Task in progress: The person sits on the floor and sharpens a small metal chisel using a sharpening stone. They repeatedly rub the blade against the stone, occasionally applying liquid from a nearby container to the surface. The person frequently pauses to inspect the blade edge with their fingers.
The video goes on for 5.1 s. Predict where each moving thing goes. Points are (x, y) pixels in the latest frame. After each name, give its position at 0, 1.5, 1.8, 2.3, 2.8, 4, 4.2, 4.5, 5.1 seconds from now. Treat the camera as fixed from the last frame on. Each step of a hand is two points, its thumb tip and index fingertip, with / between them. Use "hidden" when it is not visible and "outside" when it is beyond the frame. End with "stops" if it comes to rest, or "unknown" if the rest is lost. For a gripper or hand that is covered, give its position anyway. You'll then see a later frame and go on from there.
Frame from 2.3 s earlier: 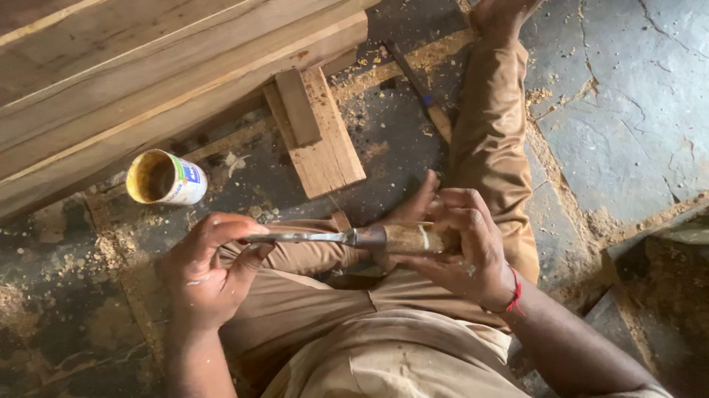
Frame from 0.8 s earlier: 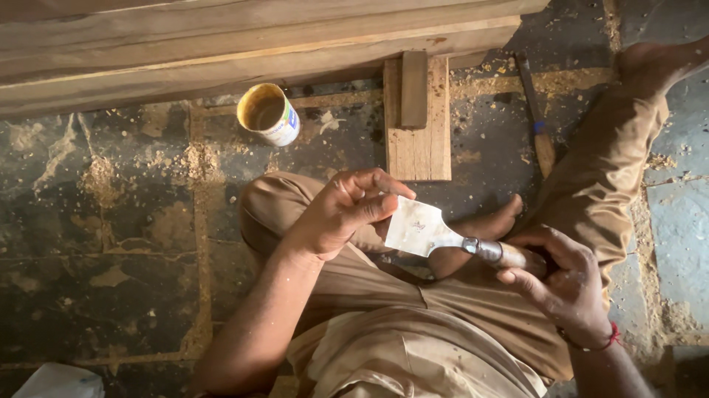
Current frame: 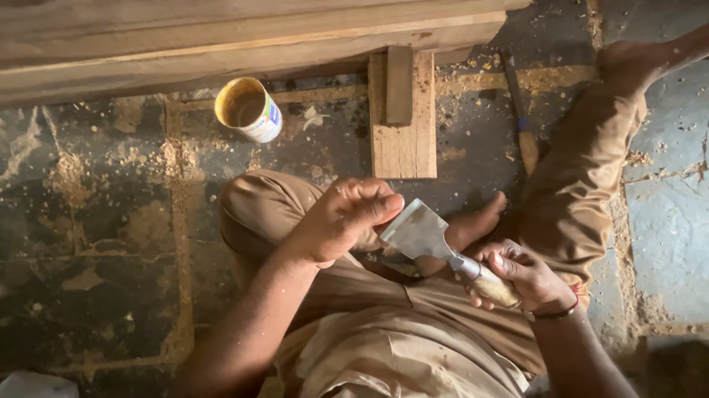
wide chisel with wooden handle: (456, 261) (447, 85) (448, 83) (451, 57) (457, 64) (469, 85) (471, 62) (466, 62) (466, 65)
left hand: (392, 202)/(383, 223) (414, 158)/(396, 99) (423, 150)/(396, 90) (432, 136)/(403, 75) (431, 127)/(401, 63) (443, 156)/(415, 95) (447, 129)/(418, 54) (442, 133)/(410, 70) (434, 129)/(412, 63)
right hand: (501, 259)/(471, 270) (417, 95)/(405, 93) (416, 89)/(403, 86) (423, 80)/(405, 73) (424, 77)/(411, 64) (440, 102)/(419, 88) (436, 77)/(419, 69) (431, 83)/(416, 76) (432, 73)/(416, 64)

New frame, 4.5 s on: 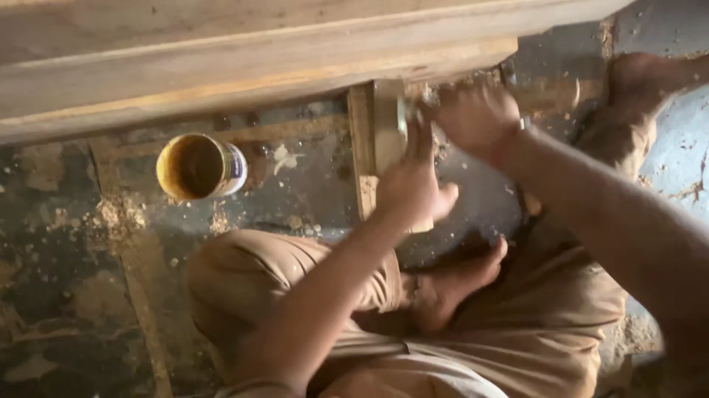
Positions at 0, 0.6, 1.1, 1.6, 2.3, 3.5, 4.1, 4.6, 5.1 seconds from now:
wide chisel with wooden handle: (485, 105) (484, 108) (482, 122) (472, 139) (466, 138) (474, 129) (487, 165) (491, 162) (489, 153)
left hand: (455, 195)/(415, 112) (444, 186)/(418, 104) (436, 194)/(418, 115) (424, 215)/(404, 144) (422, 206)/(394, 127) (432, 208)/(405, 136) (446, 240)/(421, 160) (449, 230)/(421, 150) (445, 220)/(420, 145)
right hand: (438, 121)/(418, 108) (438, 107)/(418, 92) (437, 123)/(418, 104) (428, 141)/(406, 123) (425, 140)/(406, 128) (442, 141)/(413, 127) (439, 158)/(416, 146) (444, 160)/(431, 146) (441, 151)/(426, 140)

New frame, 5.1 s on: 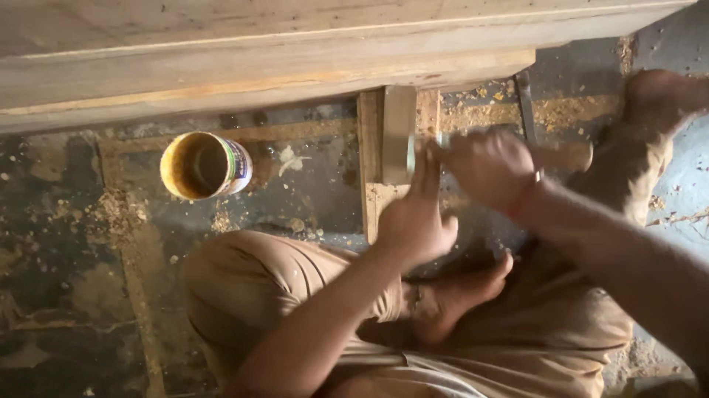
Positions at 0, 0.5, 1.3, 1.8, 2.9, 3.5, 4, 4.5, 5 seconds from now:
wide chisel with wooden handle: (497, 154) (496, 138) (485, 162) (478, 172) (486, 130) (488, 110) (485, 113) (481, 118) (480, 135)
left hand: (449, 221)/(426, 144) (446, 211)/(420, 132) (430, 231)/(415, 149) (424, 242)/(405, 167) (434, 206)/(409, 130) (442, 185)/(417, 108) (431, 195)/(409, 116) (431, 198)/(412, 113) (433, 202)/(415, 124)
right hand: (447, 151)/(432, 138) (448, 132)/(428, 122) (451, 160)/(425, 144) (437, 168)/(410, 150) (451, 133)/(421, 109) (442, 108)/(425, 94) (439, 113)/(421, 96) (435, 120)/(418, 105) (435, 131)/(419, 115)

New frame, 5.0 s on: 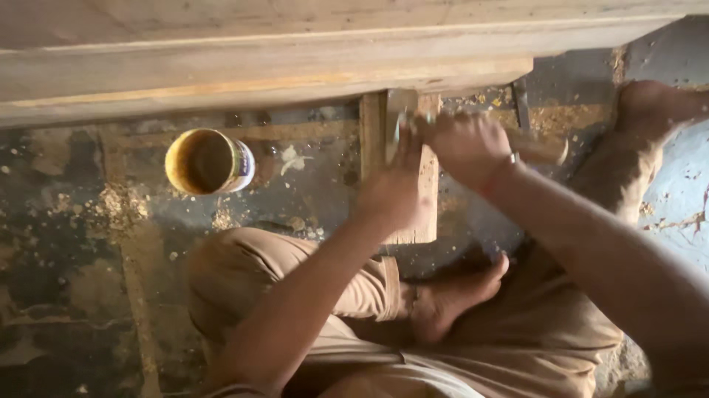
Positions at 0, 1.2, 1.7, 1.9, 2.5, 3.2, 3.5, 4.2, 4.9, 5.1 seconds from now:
wide chisel with wooden handle: (480, 136) (494, 136) (487, 120) (485, 137) (488, 171) (486, 119) (486, 181) (497, 106) (502, 168) (499, 112)
left hand: (432, 201)/(416, 124) (443, 204)/(422, 124) (435, 196)/(418, 117) (427, 208)/(410, 131) (430, 250)/(408, 175) (439, 192)/(419, 113) (442, 241)/(421, 162) (451, 192)/(424, 117) (453, 238)/(432, 161) (448, 188)/(430, 112)
right hand: (436, 131)/(420, 115) (448, 144)/(421, 117) (449, 128)/(419, 108) (445, 135)/(424, 122) (444, 169)/(420, 148) (443, 116)/(430, 98) (442, 171)/(427, 145) (452, 109)/(425, 93) (447, 162)/(429, 149) (450, 107)/(429, 92)

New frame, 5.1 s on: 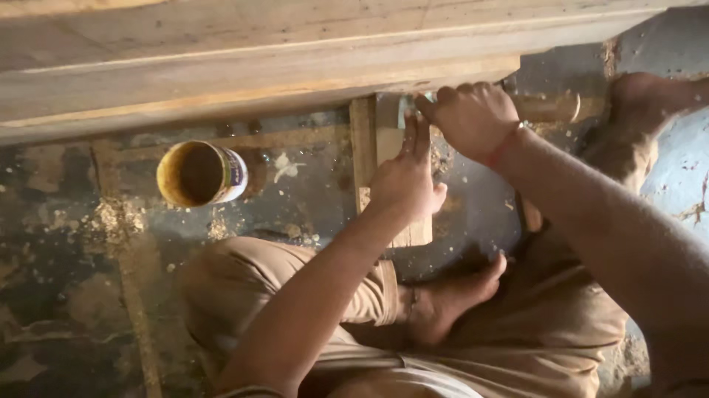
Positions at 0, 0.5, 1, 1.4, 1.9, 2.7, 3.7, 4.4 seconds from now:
wide chisel with wooden handle: (487, 108) (483, 102) (477, 111) (473, 106) (473, 116) (480, 173) (491, 154) (489, 112)
left hand: (440, 186)/(419, 111) (430, 177)/(414, 100) (425, 187)/(405, 113) (422, 188)/(401, 119) (419, 192)/(398, 125) (429, 243)/(408, 168) (433, 221)/(415, 146) (434, 189)/(417, 112)
right hand: (440, 105)/(419, 91) (431, 104)/(412, 86) (427, 113)/(409, 96) (423, 113)/(402, 95) (426, 117)/(407, 98) (438, 171)/(414, 145) (443, 155)/(421, 138) (444, 120)/(427, 103)

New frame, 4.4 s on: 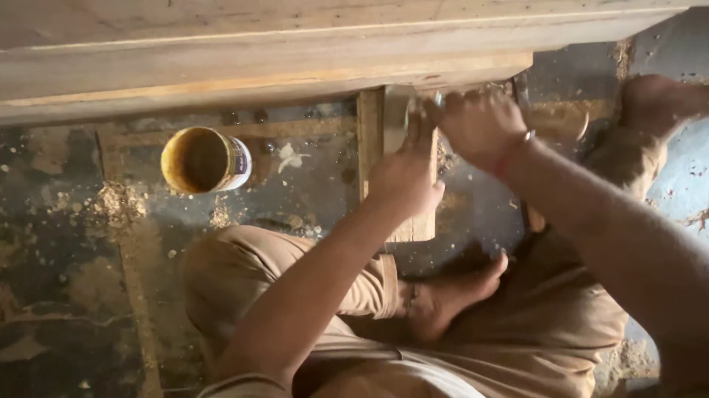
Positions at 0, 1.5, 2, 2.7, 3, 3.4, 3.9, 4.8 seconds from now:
wide chisel with wooden handle: (494, 114) (481, 162) (504, 161) outside outside outside outside outside
left hand: (437, 189)/(422, 112) (420, 223)/(406, 149) (409, 189)/(382, 135) outside/(461, 396) outside outside outside outside/(472, 364)
right hand: (448, 121)/(431, 104) (442, 165)/(413, 140) (456, 161)/(440, 125) outside/(545, 388) outside outside outside outside/(530, 383)

